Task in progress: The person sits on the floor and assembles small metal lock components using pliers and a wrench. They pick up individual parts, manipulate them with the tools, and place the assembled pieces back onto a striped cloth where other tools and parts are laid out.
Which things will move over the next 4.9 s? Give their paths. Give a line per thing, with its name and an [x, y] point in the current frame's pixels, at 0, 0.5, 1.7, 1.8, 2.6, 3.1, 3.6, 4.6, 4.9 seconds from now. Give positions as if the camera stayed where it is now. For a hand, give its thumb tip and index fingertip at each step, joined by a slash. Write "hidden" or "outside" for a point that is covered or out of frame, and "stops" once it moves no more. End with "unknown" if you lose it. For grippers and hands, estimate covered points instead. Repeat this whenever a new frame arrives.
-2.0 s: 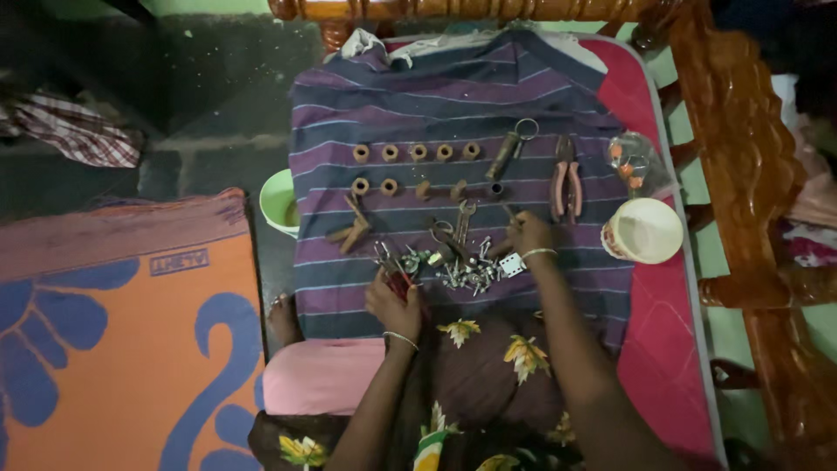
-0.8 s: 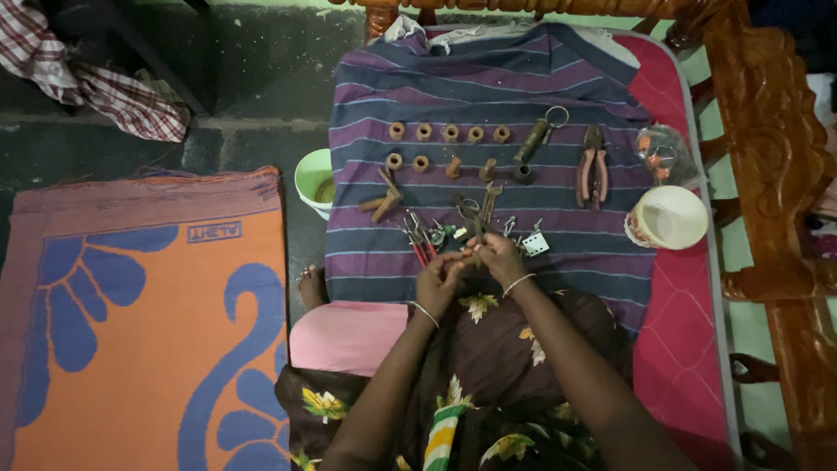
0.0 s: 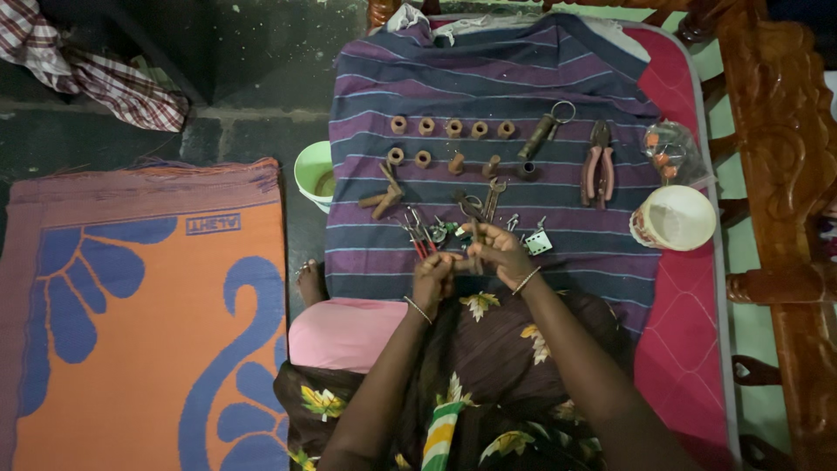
rusty jointed metal latch piece: [472, 260] [485, 262] [453, 245] [459, 254] [452, 241] [473, 260] [467, 251] [489, 273] [461, 245]
left hand: [449, 260]/[458, 261] [468, 267]/[475, 265] [458, 261]/[453, 254] [466, 266]/[463, 252] [438, 253]/[451, 249] [480, 275]/[469, 267] [468, 268]/[468, 265] [486, 293]/[481, 289] [460, 259]/[463, 257]
right hand: [474, 246]/[466, 231] [494, 226]/[486, 241] [472, 250]/[467, 239] [468, 254]/[464, 242] [480, 236]/[481, 254] [494, 239]/[474, 246] [492, 232]/[482, 244] [486, 232]/[473, 251] [491, 229]/[478, 244]

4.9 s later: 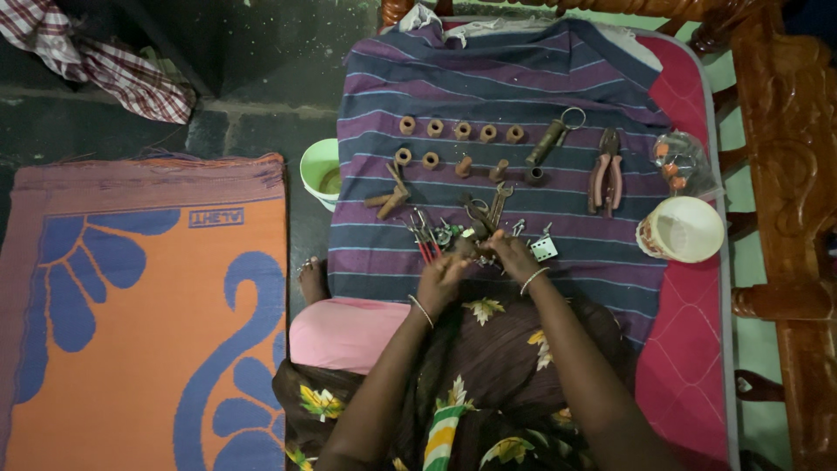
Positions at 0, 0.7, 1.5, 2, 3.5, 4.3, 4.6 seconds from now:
rusty jointed metal latch piece: [466, 247] [490, 273] [455, 246] [494, 276] [444, 241] [400, 169] [400, 171]
left hand: [465, 261]/[467, 260] [488, 292]/[482, 287] [455, 263]/[455, 261] [487, 292]/[488, 289] [444, 249]/[462, 266] [444, 247]/[467, 256] [448, 249]/[465, 259]
right hand: [497, 232]/[482, 247] [501, 232]/[479, 240] [510, 230]/[479, 259] [503, 227]/[473, 251] [451, 248]/[449, 231] [406, 173]/[415, 168] [404, 178]/[418, 170]

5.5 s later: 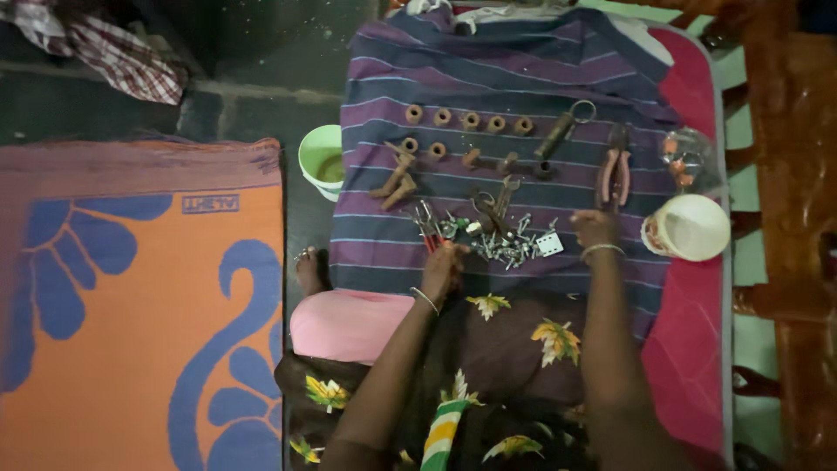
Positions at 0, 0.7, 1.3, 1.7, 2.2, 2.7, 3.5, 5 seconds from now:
small white metal hinge with holes: [549, 243] [547, 244] [543, 231] [488, 268] [472, 267] [472, 255] [474, 258] [498, 240]
left hand: [448, 243]/[466, 252] [446, 242]/[463, 250] [446, 244]/[461, 250] [480, 271]/[478, 259] [460, 262]/[459, 263] stops
right hand: [567, 215]/[570, 214] [540, 235]/[549, 227] [551, 220]/[546, 210] [487, 252]/[479, 244] [467, 266]/[458, 255] [474, 254]/[464, 244] [473, 246]/[466, 250] [504, 233]/[500, 226]

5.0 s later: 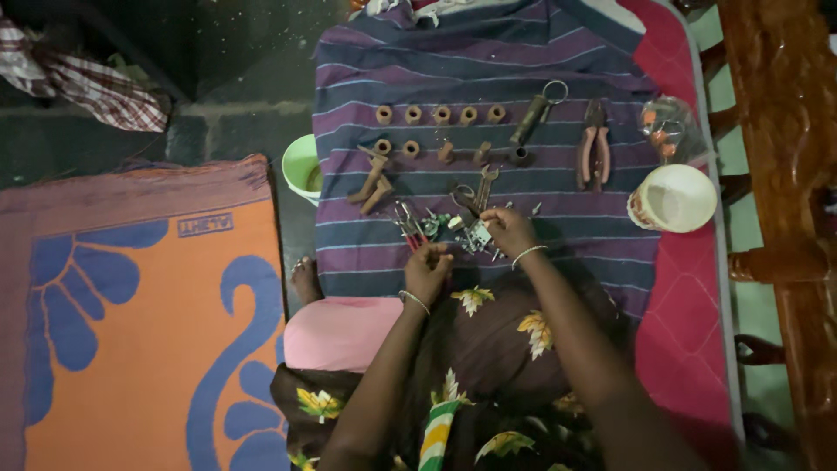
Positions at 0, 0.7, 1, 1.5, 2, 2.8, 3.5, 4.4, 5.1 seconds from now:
dark metal cylinder: [528, 120] [528, 120] [529, 118] [553, 141] [458, 277] [438, 292] [432, 281] [427, 281] [440, 272]
left hand: [447, 257]/[443, 250] [446, 255]/[442, 250] [445, 253]/[441, 249] [443, 250]/[440, 249] [441, 260]/[449, 247] [433, 273]/[439, 284] [407, 250]/[421, 257] [401, 255]/[407, 244] [420, 256]/[411, 242]
right hand: [488, 223]/[484, 217] [541, 140]/[538, 136] [511, 127]/[537, 115] [564, 149]/[547, 142] [469, 260]/[456, 292] [439, 320]/[434, 298] [438, 274]/[432, 289] [436, 271]/[437, 289] [450, 261]/[439, 276]

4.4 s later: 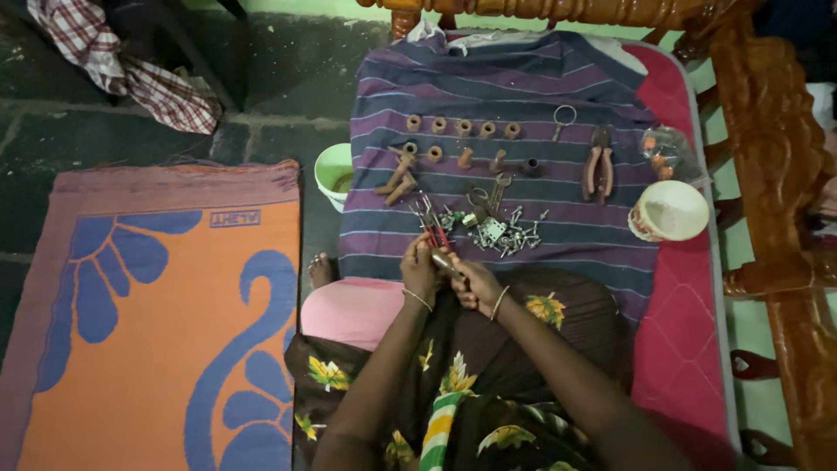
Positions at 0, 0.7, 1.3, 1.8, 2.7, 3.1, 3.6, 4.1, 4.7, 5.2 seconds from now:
dark metal cylinder: [447, 266] [459, 259] [451, 258] [456, 260] [456, 250] [458, 245] [550, 172] [580, 156] [579, 154] hidden
left hand: [424, 242]/[430, 234] [442, 244]/[434, 233] [440, 244]/[431, 237] [434, 242]/[430, 243] [442, 248]/[434, 234] stops
right hand: [455, 258]/[455, 276] [470, 249]/[458, 264] [459, 255]/[450, 267] [448, 271]/[454, 264] [466, 254]/[454, 262] [461, 263]/[455, 262] [544, 185]/[540, 185] [567, 167]/[586, 161] [563, 175]/[582, 165] [555, 138]/[562, 127]

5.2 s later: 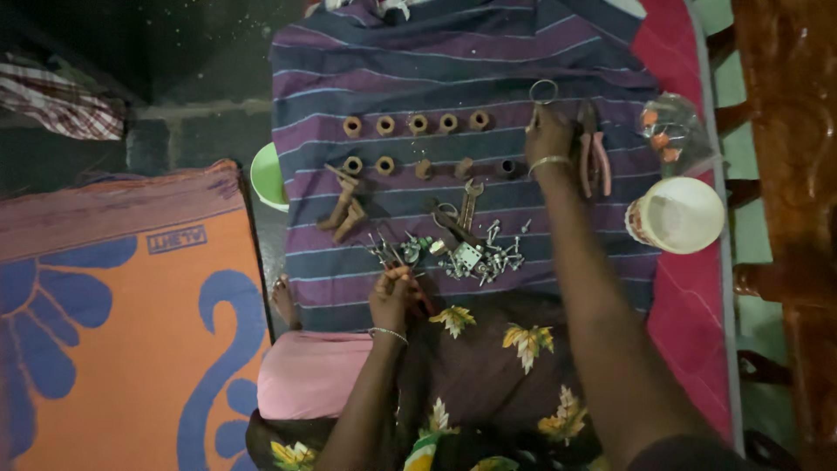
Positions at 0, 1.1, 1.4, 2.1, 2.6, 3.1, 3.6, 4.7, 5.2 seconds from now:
key on a large metal ring: [541, 96] [412, 287] [409, 292] [404, 285] [411, 288] [410, 288] [414, 290] [405, 287] [405, 291]
left hand: [405, 275]/[407, 271] [404, 285]/[412, 286] [410, 304]/[412, 296] [400, 296]/[406, 298] [405, 296]/[416, 295] [393, 299]/[408, 292] [405, 299]/[412, 289] [394, 292]/[406, 285] [404, 297]/[408, 286]
right hand: [528, 127]/[537, 112] [437, 302]/[437, 292] [431, 303]/[432, 301] [435, 301]/[429, 294] [429, 300]/[431, 301] [437, 295]/[428, 286] stops

